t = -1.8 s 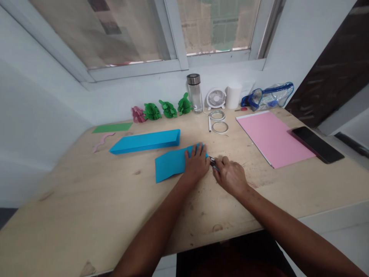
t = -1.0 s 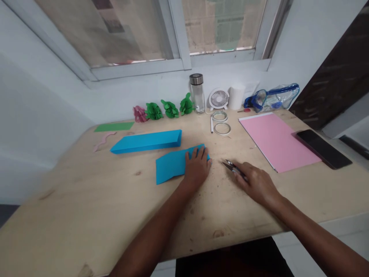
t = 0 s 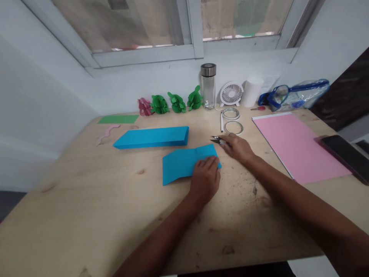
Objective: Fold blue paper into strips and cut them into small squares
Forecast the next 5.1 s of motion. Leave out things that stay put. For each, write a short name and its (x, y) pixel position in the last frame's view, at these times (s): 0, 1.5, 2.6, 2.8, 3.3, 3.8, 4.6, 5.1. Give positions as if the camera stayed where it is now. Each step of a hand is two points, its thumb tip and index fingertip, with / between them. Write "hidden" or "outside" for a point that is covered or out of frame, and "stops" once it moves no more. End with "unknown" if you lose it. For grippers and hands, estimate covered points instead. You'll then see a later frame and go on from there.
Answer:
small thread snips: (219, 141) (224, 154) (234, 164) (238, 173) (234, 179) (228, 176) (228, 171) (227, 171)
left hand: (218, 169)/(219, 159) (212, 160)/(213, 142) (211, 160)/(214, 145) (214, 174)/(213, 153) (206, 172)/(211, 161) (209, 169)/(210, 169) (218, 165)/(216, 152) (219, 166)/(217, 152)
right hand: (223, 144)/(218, 137) (229, 156)/(220, 149) (240, 169)/(230, 159) (243, 178)/(235, 165) (238, 185)/(231, 171) (232, 182)/(227, 168) (233, 179)/(229, 167) (231, 178)/(228, 166)

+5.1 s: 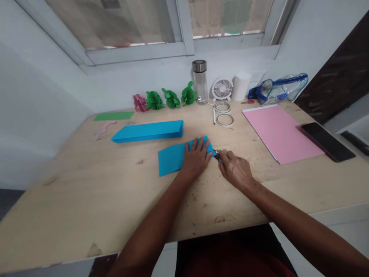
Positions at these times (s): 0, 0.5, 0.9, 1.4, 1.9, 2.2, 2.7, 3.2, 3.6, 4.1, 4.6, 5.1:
small thread snips: (218, 156) (219, 154) (218, 152) (218, 150) (215, 147) (214, 145) (214, 143) (214, 140) (225, 130) (227, 145) (223, 149) (217, 153)
folded blue paper sheet: (186, 156) (186, 156) (186, 156) (186, 156) (186, 156) (186, 156) (186, 156) (186, 156) (186, 156) (189, 156) (187, 156) (153, 165)
small blue paper rectangle: hidden hidden hidden hidden hidden hidden hidden hidden hidden hidden (205, 150) (180, 156)
right hand: (221, 162)/(219, 152) (221, 160)/(220, 151) (220, 158)/(219, 150) (219, 155)/(219, 147) (217, 152)/(217, 144) (216, 150)/(217, 143) (216, 147)/(216, 140) (215, 145)/(216, 139) (222, 138)/(224, 131) (228, 148)/(225, 142) (223, 151)/(219, 145) (217, 157)/(212, 152)

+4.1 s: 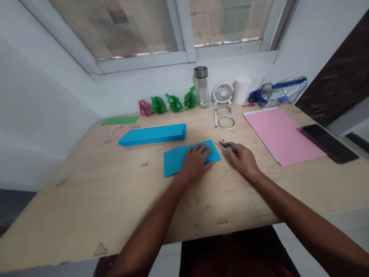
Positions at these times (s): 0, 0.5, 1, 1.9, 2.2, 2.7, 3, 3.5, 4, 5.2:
small thread snips: (228, 147) (224, 151) (218, 155) (223, 156) (221, 160) (223, 155) (229, 156) (238, 156) (234, 153) (211, 167)
folded blue paper sheet: (191, 158) (189, 158) (157, 167) hidden hidden (199, 172) (201, 172) (200, 173) (199, 172) (192, 176)
small blue paper rectangle: hidden (207, 153) (182, 158) (207, 147) (207, 147) (207, 147) (207, 147) (207, 147) (207, 144) (187, 148)
left hand: (212, 163)/(211, 148) (192, 150)/(190, 145) (160, 153)/(164, 151) unknown
right hand: (229, 150)/(226, 144) (224, 153)/(221, 147) (218, 159)/(214, 154) (222, 160)/(216, 153) (220, 164)/(214, 156) (227, 159)/(221, 154) (229, 155)/(223, 152) (237, 150)/(233, 152) (234, 150)/(228, 149) (211, 165)/(206, 162)

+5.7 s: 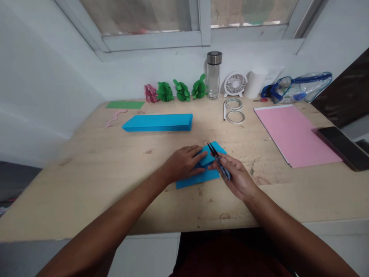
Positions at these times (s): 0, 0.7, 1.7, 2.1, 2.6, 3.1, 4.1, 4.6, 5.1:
small thread snips: (220, 162) (222, 162) (237, 159) (241, 165) (239, 161) (230, 157) (228, 145) stops
folded blue paper sheet: (198, 169) (198, 168) (199, 166) (205, 160) stops
left hand: (205, 169)/(209, 156) (201, 154)/(203, 153) (210, 181)/(212, 160) (217, 176)/(219, 155) (220, 176)/(224, 161) (223, 183)/(228, 170) stops
right hand: (221, 159)/(215, 155) (223, 160)/(217, 155) (237, 155)/(230, 151) (240, 170)/(236, 157) (240, 166)/(236, 154) (235, 161)/(229, 151) (233, 148)/(227, 141) stops

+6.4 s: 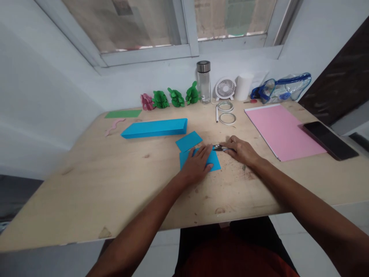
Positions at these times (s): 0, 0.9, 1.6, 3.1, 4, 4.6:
small thread snips: (220, 148) (233, 167) (230, 172) (229, 170) (229, 167) (226, 163)
left hand: (211, 165)/(212, 147) (212, 165)/(214, 150) (211, 168)/(213, 162) (207, 157)/(208, 158) (217, 170)/(215, 154) (217, 171)/(216, 155)
right hand: (226, 151)/(219, 145) (239, 168)/(228, 163) (235, 177)/(229, 166) (230, 174)/(228, 163) (231, 171)/(229, 162) (229, 170)/(227, 160)

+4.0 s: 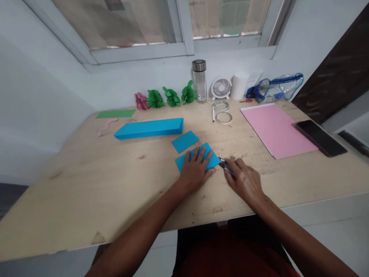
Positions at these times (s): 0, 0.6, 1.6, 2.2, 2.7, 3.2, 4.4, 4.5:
small thread snips: (225, 165) (223, 162) (222, 157) (221, 153) (227, 154) (227, 162) (215, 149) (213, 148)
left hand: (214, 170)/(211, 153) (213, 170)/(213, 154) (213, 170)/(211, 152) (213, 170)/(212, 153) (209, 171)/(210, 154) (202, 157)/(202, 161) (209, 165)/(206, 148) (209, 165)/(207, 148)
right hand: (228, 170)/(226, 161) (226, 169)/(224, 159) (224, 162)/(223, 153) (224, 157)/(222, 148) (230, 158)/(227, 148) (229, 166)/(225, 154) (218, 155)/(216, 147) (217, 154)/(215, 147)

